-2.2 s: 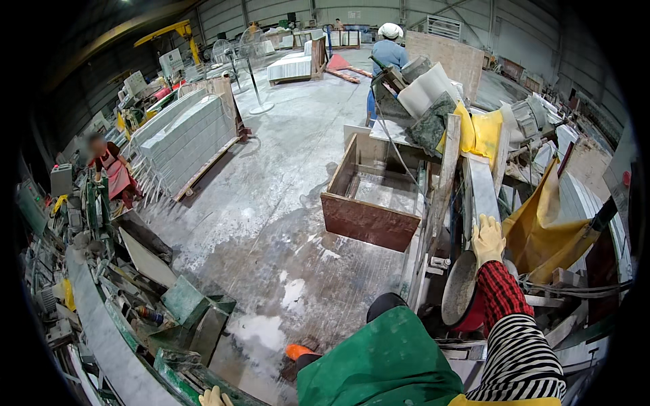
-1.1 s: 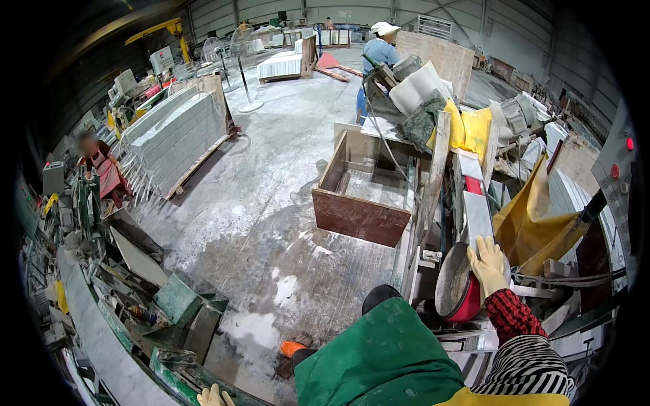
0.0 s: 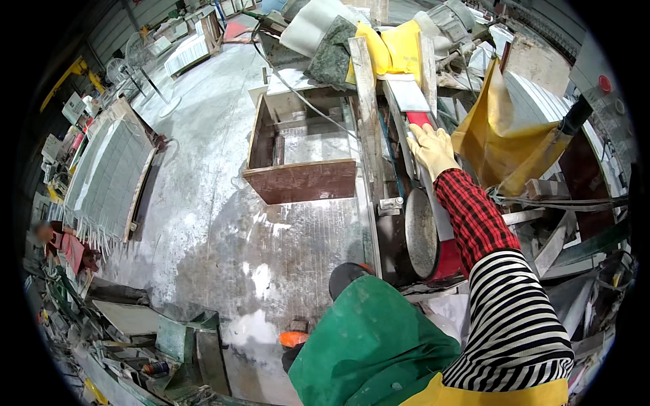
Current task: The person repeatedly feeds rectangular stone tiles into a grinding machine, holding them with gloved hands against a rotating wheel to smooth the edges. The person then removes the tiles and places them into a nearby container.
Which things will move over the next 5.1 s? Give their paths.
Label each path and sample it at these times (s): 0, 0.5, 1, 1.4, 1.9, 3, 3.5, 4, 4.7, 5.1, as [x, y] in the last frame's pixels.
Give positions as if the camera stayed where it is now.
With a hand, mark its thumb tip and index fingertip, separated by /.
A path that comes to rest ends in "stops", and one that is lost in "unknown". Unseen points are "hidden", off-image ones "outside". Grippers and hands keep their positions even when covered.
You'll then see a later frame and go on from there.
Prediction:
rectangular white marble tile: [437, 188] [439, 182] [447, 188] [451, 176] [195, 348] outside outside hidden hidden hidden
left hand: outside outside outside outside [223, 397]/[215, 367] outside outside outside outside outside
right hand: [410, 140]/[414, 126] [426, 182]/[436, 161] [441, 234]/[459, 199] [449, 212]/[457, 170] [261, 350]/[207, 340] [369, 158]/[359, 139] [411, 156]/[413, 134] [420, 164]/[425, 145] [421, 168]/[425, 149] [422, 174]/[426, 154]

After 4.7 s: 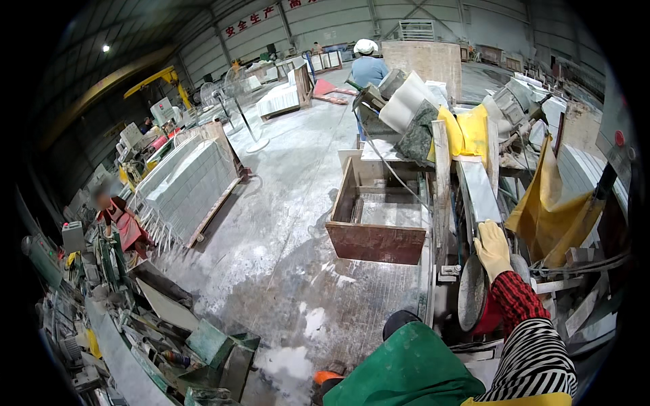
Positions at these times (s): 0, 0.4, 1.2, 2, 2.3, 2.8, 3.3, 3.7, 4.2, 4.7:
rectangular white marble tile: [480, 193] [480, 193] [480, 193] [480, 193] [480, 193] [480, 193] [480, 193] [480, 193] [480, 193] [484, 231]
right hand: [479, 241]/[483, 225] [479, 246]/[484, 229] [480, 254]/[485, 236] [481, 261]/[486, 244] [481, 264]/[487, 246] [481, 269]/[487, 251] [482, 273]/[489, 255] [482, 277]/[489, 257] [487, 265]/[498, 245] [480, 246]/[493, 227]

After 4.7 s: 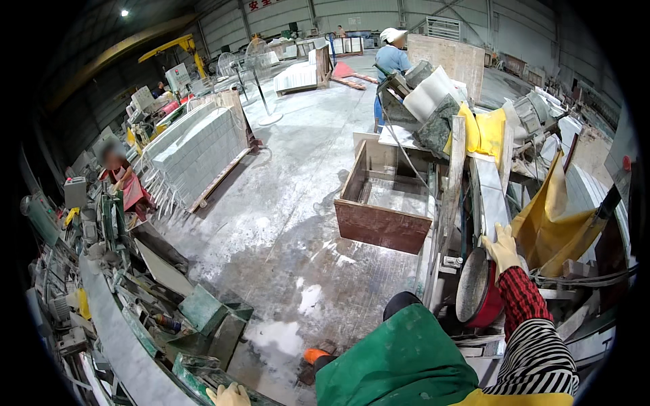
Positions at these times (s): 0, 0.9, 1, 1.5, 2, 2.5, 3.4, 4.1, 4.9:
rectangular white marble tile: [497, 221] [506, 224] [473, 216] [225, 385] outside outside outside hidden hidden
left hand: [240, 387]/[237, 391] [240, 383]/[239, 383] [236, 382]/[235, 380] [225, 391]/[231, 372] outside outside outside outside/[212, 405] outside/[212, 403]
right hand: [486, 241]/[500, 225] [496, 207]/[491, 197] [466, 206]/[461, 191] [271, 384]/[238, 383] [360, 255]/[352, 245] [493, 215]/[488, 203] [502, 220]/[500, 213] [483, 240]/[489, 228] [487, 241]/[489, 237]

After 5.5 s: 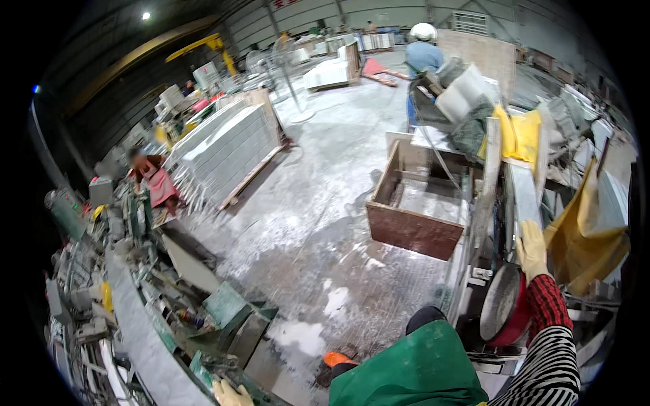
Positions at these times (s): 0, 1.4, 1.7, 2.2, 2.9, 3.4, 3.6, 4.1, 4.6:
rectangular white marble tile: [525, 201] [525, 201] [525, 201] [525, 201] [525, 201] [525, 201] [525, 201] [525, 201] [532, 248]

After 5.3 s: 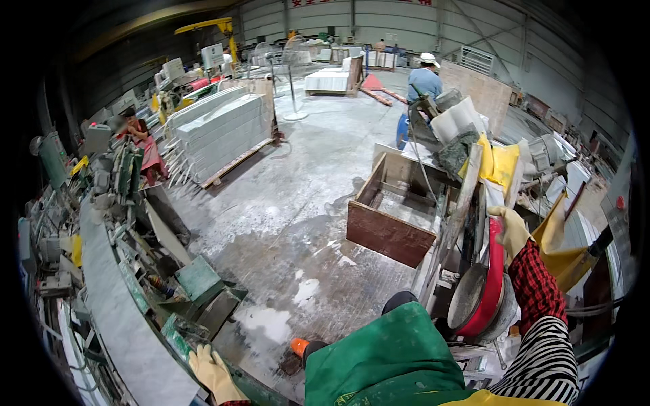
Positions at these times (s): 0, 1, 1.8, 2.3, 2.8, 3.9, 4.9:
rectangular white marble tile: [495, 214] outside outside outside hidden hidden hidden
left hand: [214, 356]/[207, 348] outside outside outside [219, 350]/[209, 341] [228, 359]/[220, 357] [227, 361]/[220, 359]
right hand: [491, 216]/[489, 209] [294, 298]/[276, 282] [438, 237]/[436, 231] [475, 232]/[477, 220] [474, 244]/[482, 233] [472, 253]/[482, 238] [471, 262]/[481, 244]

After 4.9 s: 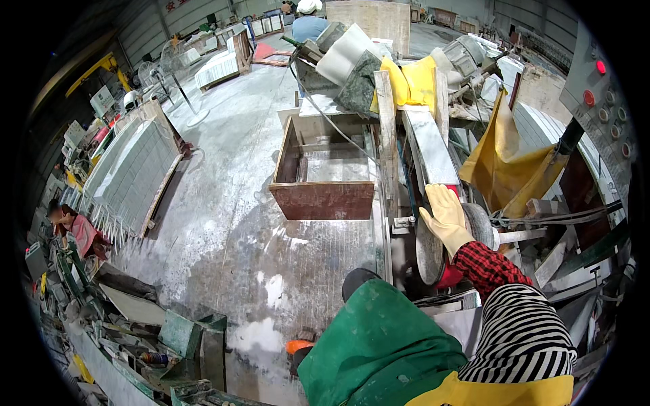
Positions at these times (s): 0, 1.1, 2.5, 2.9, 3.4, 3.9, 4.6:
rectangular white marble tile: [436, 153] [436, 153] [436, 153] [438, 178] [442, 182] [192, 385] outside
left hand: [234, 405]/[229, 405] [234, 404]/[229, 404] [236, 402]/[230, 403] [231, 399]/[229, 399] [231, 398]/[227, 396] [211, 377]/[214, 357] outside
right hand: [425, 210]/[430, 187] [428, 222]/[433, 199] [435, 222]/[443, 198] [437, 204]/[455, 179] [439, 158]/[433, 155] [255, 368]/[222, 352] [310, 223]/[297, 210]

